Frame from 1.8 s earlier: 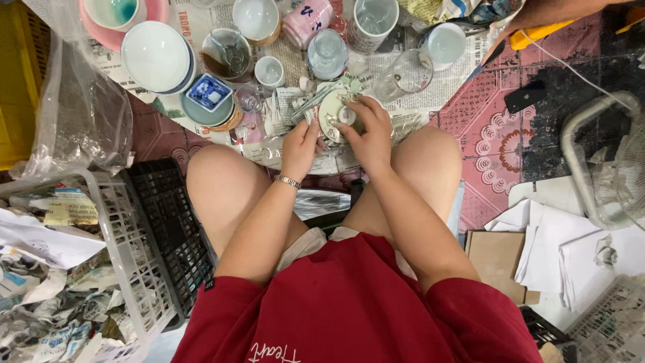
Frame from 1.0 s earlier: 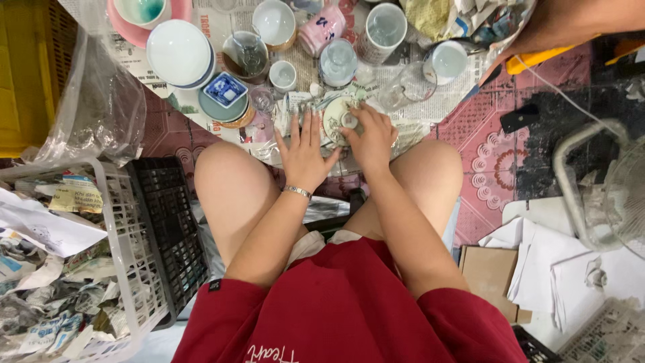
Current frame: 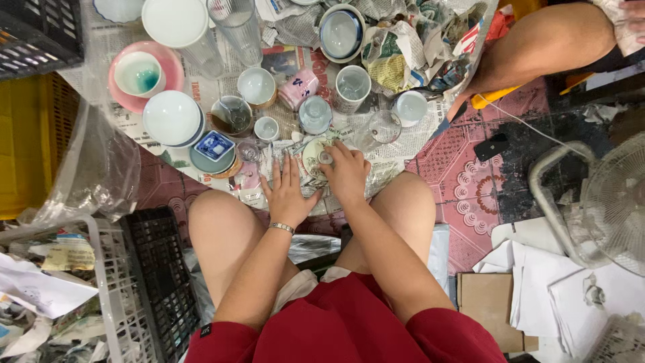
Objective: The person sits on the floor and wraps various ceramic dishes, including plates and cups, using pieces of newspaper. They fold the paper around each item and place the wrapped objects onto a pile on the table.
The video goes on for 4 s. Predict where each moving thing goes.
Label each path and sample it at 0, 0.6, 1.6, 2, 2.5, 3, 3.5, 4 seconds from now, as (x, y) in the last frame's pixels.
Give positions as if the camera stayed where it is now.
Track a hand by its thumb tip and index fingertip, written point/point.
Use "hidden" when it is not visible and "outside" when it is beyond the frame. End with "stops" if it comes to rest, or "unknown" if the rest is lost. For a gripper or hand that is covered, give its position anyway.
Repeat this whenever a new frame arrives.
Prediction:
newspaper piece with blue and red print: hidden (430, 51) (471, 97) (461, 144) (313, 209) (308, 212) (318, 200) (305, 206)
left hand: (320, 191)/(292, 156) (312, 184)/(286, 152) (305, 183)/(287, 152) (304, 204)/(297, 182) (317, 237)/(297, 202) (306, 233)/(299, 199) (301, 219)/(297, 203) (301, 218)/(302, 208)
right hand: (319, 166)/(327, 147) (401, 83)/(427, 49) (465, 94)/(492, 91) (438, 149)/(468, 137) (302, 211)/(313, 186) (331, 219)/(337, 184) (346, 208)/(343, 194) (316, 216)/(318, 202)

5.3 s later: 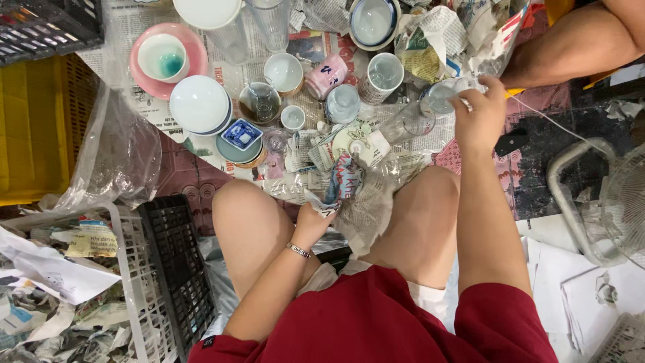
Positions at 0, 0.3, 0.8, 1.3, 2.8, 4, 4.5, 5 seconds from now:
newspaper piece with blue and red print: (355, 194) (355, 193) (375, 211) (385, 223) (356, 217) (363, 183) (359, 156) (354, 193)
small clear glass piece: (465, 89) (448, 92) (436, 102) stops
left hand: (337, 211)/(332, 203) (338, 211)/(332, 206) (341, 217)/(330, 216) (348, 231)/(339, 227) (325, 193)/(327, 186) (330, 187)/(328, 190) outside/(514, 325) (305, 242)/(300, 239)
right hand: (453, 103)/(462, 98) (442, 109)/(453, 91) (446, 342)/(429, 317) (443, 313)/(435, 295) (368, 212)/(359, 185) (387, 175)/(385, 175) (398, 200)/(394, 200) (386, 177)/(384, 175)

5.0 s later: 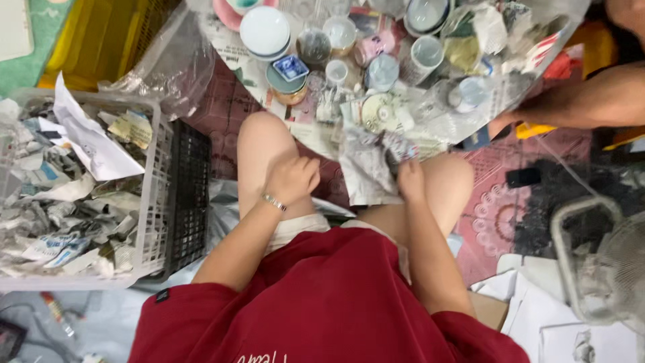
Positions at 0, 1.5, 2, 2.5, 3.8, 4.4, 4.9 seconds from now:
newspaper piece with blue and red print: (373, 163) (377, 149) (368, 151) (355, 164) (351, 155) (370, 153) (361, 161)
left hand: (319, 170)/(316, 167) (326, 154)/(350, 144) (323, 162)/(345, 146) (340, 176)/(351, 153) (336, 149)/(349, 139) (343, 179)/(352, 150) (349, 179)/(354, 162)
right hand: (408, 158)/(406, 158) (407, 155)/(402, 151) (392, 160)/(388, 156) (373, 164)/(381, 146) (382, 169)/(386, 169) (403, 158)/(404, 160) (386, 164)/(393, 161)

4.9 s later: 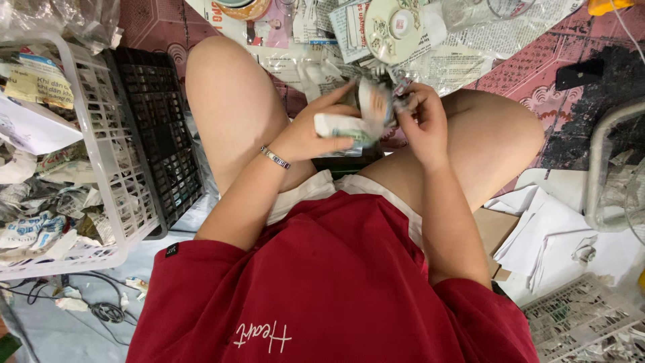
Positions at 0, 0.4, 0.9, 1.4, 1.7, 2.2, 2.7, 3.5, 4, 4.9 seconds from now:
newspaper piece with blue and red print: (365, 109) (367, 127) (371, 106) (366, 99) (359, 105) (367, 104) (372, 110) (364, 192) (379, 160) (391, 152)
left hand: (349, 142)/(356, 113) (342, 108)/(347, 100) (328, 86)/(330, 78) (325, 79)/(322, 67) (326, 77)/(325, 60) (335, 91)/(333, 61) (336, 88)/(328, 54) (341, 195)/(339, 179) (329, 177)/(332, 172) (328, 172)/(335, 165)
right hand: (400, 106)/(411, 101) (393, 149)/(391, 112) (417, 107)/(424, 78) (387, 123)/(392, 122) (391, 126)/(393, 113) (403, 100)/(409, 115) (415, 99)/(425, 104) (383, 208)/(388, 178) (400, 157)/(397, 149) (418, 158)/(410, 152)

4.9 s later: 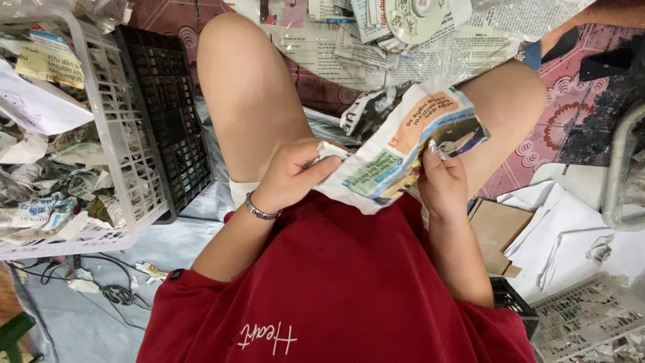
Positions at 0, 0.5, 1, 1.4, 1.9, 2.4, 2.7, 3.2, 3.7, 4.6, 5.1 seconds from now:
newspaper piece with blue and red print: (403, 143) (395, 138) (394, 143) (385, 160) (362, 168) (367, 156) (367, 154) (369, 154) (365, 165) (366, 163) (378, 167)
left hand: (337, 161)/(344, 155) (335, 146)/(331, 151) (343, 156)/(346, 145) (343, 160)/(341, 129) (332, 139)/(348, 130) (336, 142)/(338, 126) (336, 145)/(340, 132) (345, 148)/(340, 109) (352, 161)/(353, 155) (353, 157)/(349, 155) (366, 161)/(359, 156)
right hand: (430, 151)/(422, 145) (414, 147)/(418, 136) (419, 148)/(415, 141) (408, 156)/(407, 140) (416, 172)/(392, 163) (415, 145)/(416, 110) (388, 156)/(399, 121) (395, 150)/(391, 142) (385, 165)/(375, 152) (401, 163)/(403, 147) outside

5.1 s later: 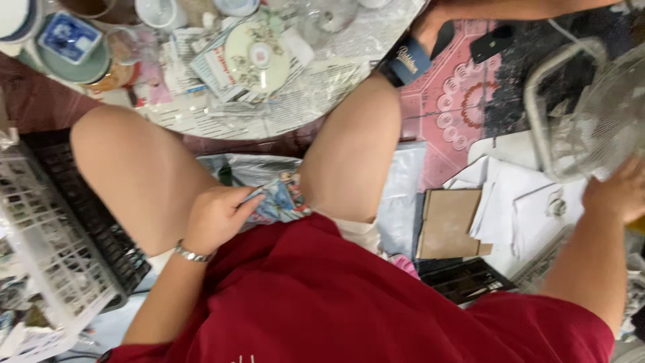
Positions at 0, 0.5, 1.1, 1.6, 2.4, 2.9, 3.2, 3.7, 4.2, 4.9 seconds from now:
newspaper piece with blue and red print: (276, 199) (309, 190) (321, 195) (307, 195) (244, 194) (253, 209) (244, 199) (233, 197) (259, 125) (207, 54)
left hand: (261, 197)/(256, 194) (292, 192)/(286, 189) (307, 192)/(303, 186) (289, 195)/(284, 191) (222, 193)/(226, 186) (225, 194)/(241, 185) (218, 186)/(239, 186) (210, 189)/(229, 184) (231, 136)/(231, 131) (200, 89)/(211, 94)

